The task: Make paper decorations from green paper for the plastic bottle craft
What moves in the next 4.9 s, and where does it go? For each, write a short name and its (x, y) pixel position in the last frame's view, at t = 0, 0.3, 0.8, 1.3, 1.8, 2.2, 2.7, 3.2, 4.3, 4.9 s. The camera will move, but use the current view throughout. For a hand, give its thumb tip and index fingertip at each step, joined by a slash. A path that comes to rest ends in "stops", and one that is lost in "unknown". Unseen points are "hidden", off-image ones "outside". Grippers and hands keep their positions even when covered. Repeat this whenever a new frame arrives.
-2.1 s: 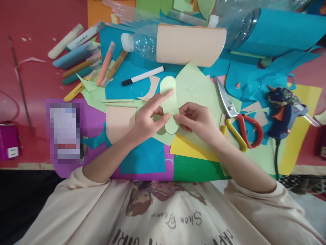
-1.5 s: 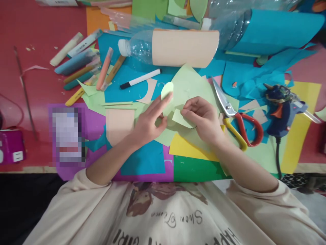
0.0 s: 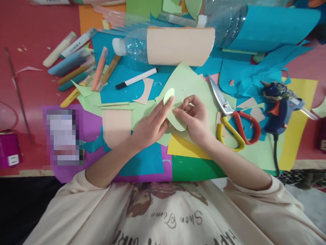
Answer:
small rounded light green paper strip: (172, 112) (172, 112) (172, 112) (172, 113) (167, 104) (169, 103) (172, 116) (171, 118) (164, 114) (164, 112)
left hand: (168, 121)/(176, 97) (168, 121)/(178, 97) (168, 122)/(179, 98) (169, 122)/(179, 99) (167, 119)/(167, 93) (153, 106)/(155, 90) (166, 115)/(169, 107) (167, 114)/(167, 113) (161, 106)/(157, 97) (160, 107)/(157, 97)
right hand: (173, 109)/(186, 108) (173, 109)/(185, 108) (173, 110)/(185, 108) (172, 110)/(185, 107) (173, 108)/(183, 105) (180, 109)/(181, 104) (182, 115)/(177, 115) (177, 119)/(173, 121) (166, 125)/(180, 120) (168, 123)/(180, 118)

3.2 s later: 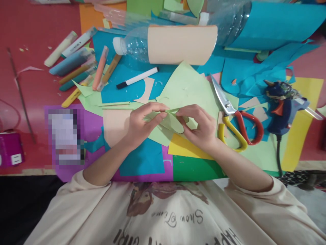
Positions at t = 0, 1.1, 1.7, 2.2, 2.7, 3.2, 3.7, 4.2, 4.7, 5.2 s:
small rounded light green paper strip: (172, 118) (165, 114) (166, 112) (169, 117) (170, 117) (170, 114) (170, 115) (170, 114) (170, 115) (170, 117)
left hand: (168, 113)/(168, 112) (162, 106)/(158, 97) (161, 107)/(158, 97) (169, 119)/(168, 120) (169, 117)/(167, 121) (168, 115)/(166, 118) (168, 115)/(164, 119) (168, 113)/(163, 118) (167, 112)/(163, 115) (170, 120)/(169, 107)
right hand: (179, 119)/(174, 121) (167, 125)/(181, 119) (169, 123)/(181, 118) (171, 118)/(173, 120) (171, 118)/(171, 119) (172, 115)/(173, 116) (172, 116)/(173, 117) (175, 112)/(176, 115) (171, 117)/(174, 117) (169, 120)/(172, 120)

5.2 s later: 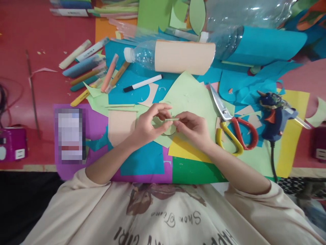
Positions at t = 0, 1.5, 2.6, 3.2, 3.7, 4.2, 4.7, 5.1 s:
small rounded light green paper strip: (172, 120) (131, 105) stops
large light green paper sheet: (190, 105) (190, 105) (190, 105) (190, 105) (190, 105) (190, 105) (189, 115) (189, 116)
left hand: (172, 121)/(172, 110) (173, 130)/(178, 117) (164, 121)/(167, 107) (164, 121)/(163, 119) (164, 120)/(168, 110) (164, 116)/(168, 107) (165, 105)/(169, 94) (168, 117)/(175, 101)
right hand: (172, 122)/(174, 123) (194, 105)/(194, 95) (185, 116)/(180, 109) (201, 103)/(204, 86) (187, 115)/(180, 109) (187, 107)/(184, 107) (187, 101)/(183, 106) (210, 95)/(208, 104)

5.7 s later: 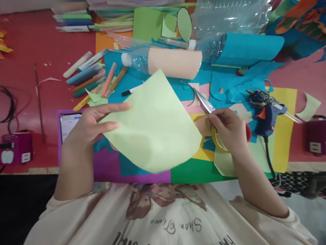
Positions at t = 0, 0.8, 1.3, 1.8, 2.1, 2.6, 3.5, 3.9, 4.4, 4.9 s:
large light green paper sheet: (155, 126) (181, 134) (175, 140) (174, 140) (173, 138) (175, 142) stops
left hand: (128, 121)/(131, 106) (176, 154)/(182, 138) (166, 159)/(177, 147) (167, 161)/(177, 147) (166, 155)/(176, 141) (169, 148)/(179, 133) (173, 150)/(174, 130) (173, 149)/(173, 129) stops
right hand: (209, 115)/(210, 117) (223, 100)/(222, 104) (209, 101)/(208, 113) (183, 112)/(177, 111) (186, 116)/(175, 112) (185, 136)/(175, 127) (181, 143)/(176, 129) (181, 143)/(176, 130) (180, 147)/(179, 130) (184, 139)/(180, 127)

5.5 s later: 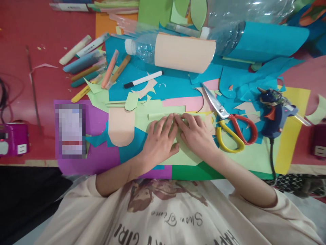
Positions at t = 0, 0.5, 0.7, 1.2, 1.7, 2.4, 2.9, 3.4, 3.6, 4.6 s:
left hand: (177, 140)/(177, 122) (173, 137)/(176, 122) (169, 137)/(174, 123) (163, 141)/(168, 125) (164, 141)/(169, 125) (170, 140)/(174, 126) (170, 139)/(174, 126) (170, 141)/(174, 125) (171, 141)/(175, 125) (173, 136)/(174, 124)
right hand: (183, 128)/(175, 115) (188, 129)/(180, 115) (194, 129)/(188, 114) (196, 128)/(195, 113) (199, 127)/(196, 117) (201, 118)/(202, 123) (215, 114)/(215, 117) (181, 135)/(175, 120) (175, 138)/(173, 120) (175, 136)/(173, 121)

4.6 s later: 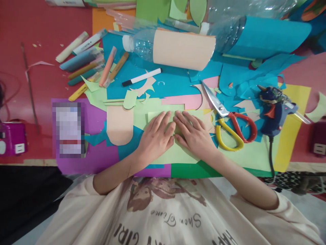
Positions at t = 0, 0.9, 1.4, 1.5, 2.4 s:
left hand: (172, 134)/(174, 122) (162, 132)/(161, 116) (157, 133)/(157, 116) (156, 133)/(157, 116) (171, 124)/(167, 118)
right hand: (175, 135)/(172, 119) (182, 132)/(181, 118) (194, 130)/(194, 115) (197, 130)/(196, 115) (231, 131)/(235, 116)

